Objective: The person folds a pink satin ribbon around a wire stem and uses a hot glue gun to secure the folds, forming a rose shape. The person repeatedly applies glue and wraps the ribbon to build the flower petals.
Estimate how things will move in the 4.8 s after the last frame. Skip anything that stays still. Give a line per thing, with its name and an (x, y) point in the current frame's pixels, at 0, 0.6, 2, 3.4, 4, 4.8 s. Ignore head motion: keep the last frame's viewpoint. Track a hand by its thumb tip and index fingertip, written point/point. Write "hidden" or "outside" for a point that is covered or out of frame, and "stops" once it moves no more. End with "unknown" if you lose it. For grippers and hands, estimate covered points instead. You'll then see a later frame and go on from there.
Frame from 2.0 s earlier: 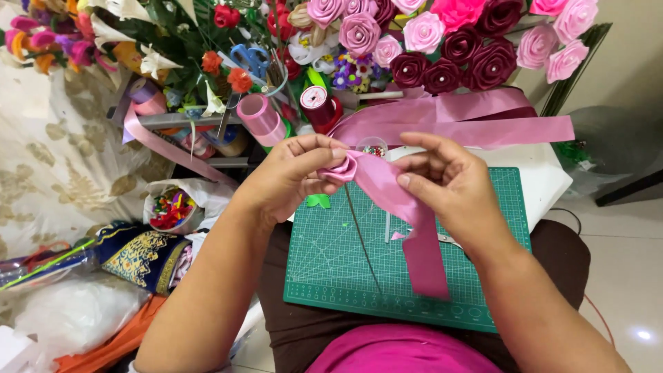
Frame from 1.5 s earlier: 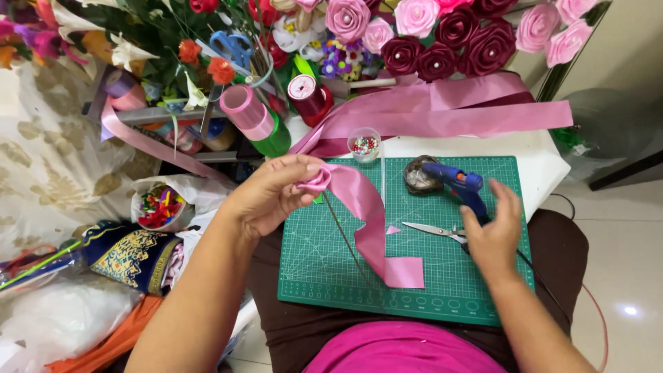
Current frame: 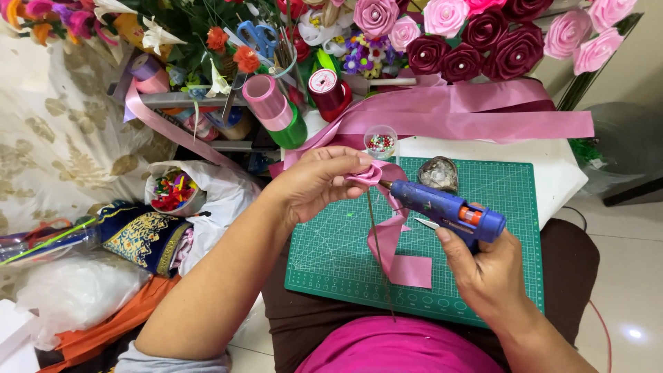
pink satin ribbon rose on wire stem: (369, 174) (372, 172) (396, 190) (411, 261) (403, 245) (393, 233)
blue hot glue gun: (451, 210) (457, 210) hidden (464, 192) stops
left hand: (367, 163)/(373, 163) (371, 161)/(373, 162) (394, 180)/(398, 170) (417, 265)/(408, 228) (403, 243)/(409, 229) (394, 233)/(383, 220)
right hand: (443, 232)/(449, 219) (449, 232)/(459, 217) (406, 220)/(404, 183) (420, 264)/(410, 258) (417, 259)/(424, 217) (408, 238)/(393, 218)

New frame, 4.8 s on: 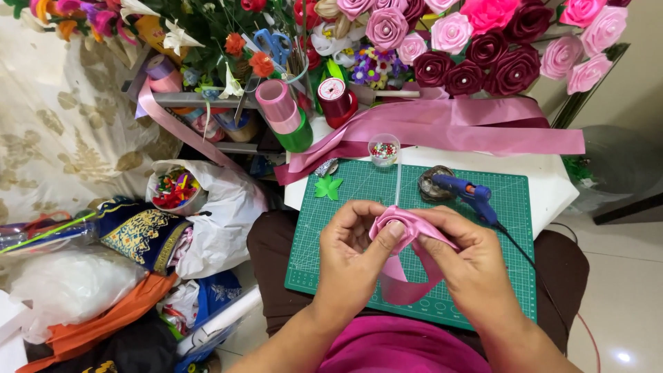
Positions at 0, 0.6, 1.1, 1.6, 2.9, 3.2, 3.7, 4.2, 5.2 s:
pink satin ribbon rose on wire stem: (399, 228) (411, 237) (408, 247) (406, 233) (346, 183) (351, 182) (359, 180) stops
blue hot glue gun: (466, 191) (466, 191) (466, 191) (466, 191) (469, 192) (482, 228) (446, 223) stops
left hand: (400, 227)/(390, 215) (407, 239)/(402, 213) (408, 245)/(407, 232) (408, 230)/(409, 217) (343, 173)/(352, 171) (347, 172)/(356, 173) (355, 169)/(363, 168) (360, 170)/(367, 170) (361, 170)/(367, 170)
right hand: (413, 233)/(399, 214) (417, 242)/(408, 225) (411, 243)/(407, 229) (410, 231)/(415, 206) (462, 207)/(469, 200) (473, 247)/(467, 232) (436, 242)/(432, 244) (432, 235)/(432, 255) (440, 239)/(444, 252)

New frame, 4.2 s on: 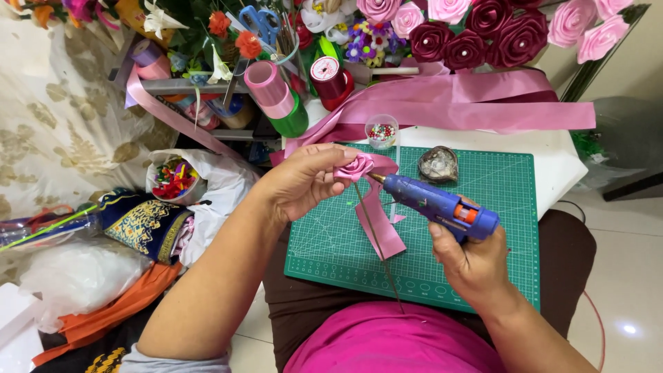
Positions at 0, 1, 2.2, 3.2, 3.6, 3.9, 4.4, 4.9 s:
pink satin ribbon rose on wire stem: (356, 167) (357, 165) (381, 184) (396, 234) (395, 235) (396, 234) (388, 232) (384, 230)
blue hot glue gun: (443, 207) (445, 206) hidden (457, 177) stops
left hand: (354, 155)/(362, 154) (354, 154)/(362, 155) (379, 173)/(385, 167) (394, 237)/(384, 195) (396, 237)/(389, 200) (398, 237)/(391, 200) (388, 226)/(387, 225) (385, 223)/(380, 220)
right hand: (429, 222)/(430, 241) (439, 225)/(443, 238) (418, 206)/(412, 151) (398, 239)/(397, 236) (403, 238)/(396, 238) (399, 234)/(394, 233) (393, 234)/(395, 217) (408, 209)/(394, 196)

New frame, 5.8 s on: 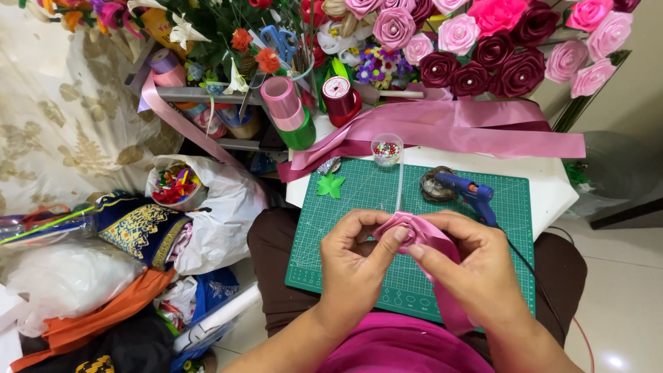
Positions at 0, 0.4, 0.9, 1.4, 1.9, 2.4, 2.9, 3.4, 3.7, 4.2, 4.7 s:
pink satin ribbon rose on wire stem: (405, 234) (416, 237) (419, 241) (401, 233) (347, 194) (352, 186) (360, 188) (363, 188) (365, 187) (366, 186) (355, 180)
blue hot glue gun: (469, 190) (469, 190) (469, 190) (469, 190) (469, 190) (471, 189) (465, 233) (457, 226) (458, 226) (459, 224) (485, 181)
left hand: (405, 230)/(398, 226) (410, 253)/(391, 190) (423, 248)/(421, 211) (401, 227)/(404, 222) (343, 184)/(348, 186) (351, 176)/(354, 180) (357, 180)/(364, 183) (362, 180)/(369, 183) (363, 177)/(371, 182) (365, 176)/(371, 182) (352, 171)/(359, 175)
right hand: (407, 247)/(405, 226) (421, 245)/(414, 233) (423, 244)/(419, 240) (449, 222)/(436, 220) (499, 194)/(502, 182) (462, 204)/(469, 209) (453, 257)/(450, 251) (448, 251)/(447, 243) (450, 252)/(448, 239) (453, 250)/(454, 241) (481, 197)/(485, 187)

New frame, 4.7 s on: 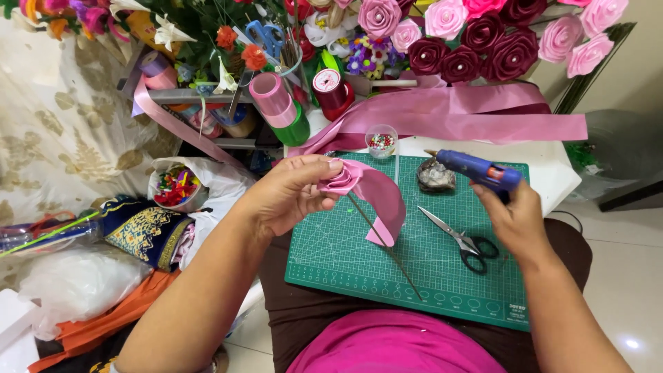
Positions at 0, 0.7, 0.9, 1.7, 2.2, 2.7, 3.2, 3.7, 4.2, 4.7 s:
pink satin ribbon rose on wire stem: (344, 177) (380, 198) (392, 208) (392, 238) (382, 238) (376, 231) (377, 230) (382, 229) (381, 235) (383, 236)
blue hot glue gun: (481, 171) (464, 181) (456, 186) stops
left hand: (339, 168)/(348, 172) (382, 188)/(383, 188) (395, 203)/(397, 197) (399, 243)/(395, 219) (384, 232)/(383, 233) (371, 221)/(369, 217) (373, 225)/(362, 219) (379, 234)/(366, 193) (389, 245)/(383, 214) (385, 234)/(386, 221)
right hand: (478, 187)/(482, 176) (429, 205)/(421, 161) (403, 230)/(389, 213) (395, 242)/(393, 244) (390, 238)/(393, 243) (392, 217)/(383, 201) (390, 237)/(370, 224) (387, 237)/(383, 226) (389, 243)/(376, 228) (392, 238)/(382, 220)

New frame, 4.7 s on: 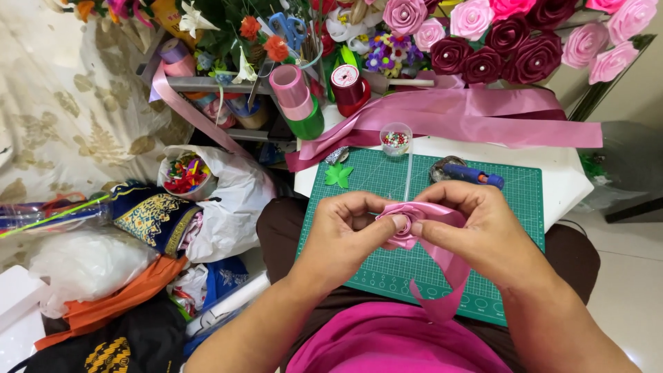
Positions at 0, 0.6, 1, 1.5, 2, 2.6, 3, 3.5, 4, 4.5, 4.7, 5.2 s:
pink satin ribbon rose on wire stem: (404, 225) (378, 196) (338, 169) (356, 172) (366, 174) (371, 174) (375, 173) (379, 172) (365, 168) (376, 175) (392, 190) (404, 207)
blue hot glue gun: (478, 176) (478, 176) (478, 176) (503, 167) (464, 195) (457, 201) (464, 203) (469, 208) (491, 178) (492, 172) stops
left hand: (406, 223)/(406, 210) (378, 187)/(374, 191) (336, 157)/(334, 158) (358, 163)/(364, 164) (367, 164)/(370, 168) (369, 165)/(377, 167) (374, 163)/(379, 169) (377, 163)/(385, 164) (366, 158)/(371, 161) (378, 162)/(377, 165) (396, 177)/(388, 177) (410, 197)/(406, 198)
right hand: (413, 227)/(403, 209) (449, 203)/(439, 178) (495, 208)/(520, 184) (492, 197)/(479, 196) (450, 240)/(449, 226) (450, 238)/(455, 223) (453, 236)/(457, 228) (458, 238)/(466, 216) (487, 196)/(498, 184) (524, 174)/(549, 140) (455, 210)/(453, 146) (428, 218)/(417, 220)

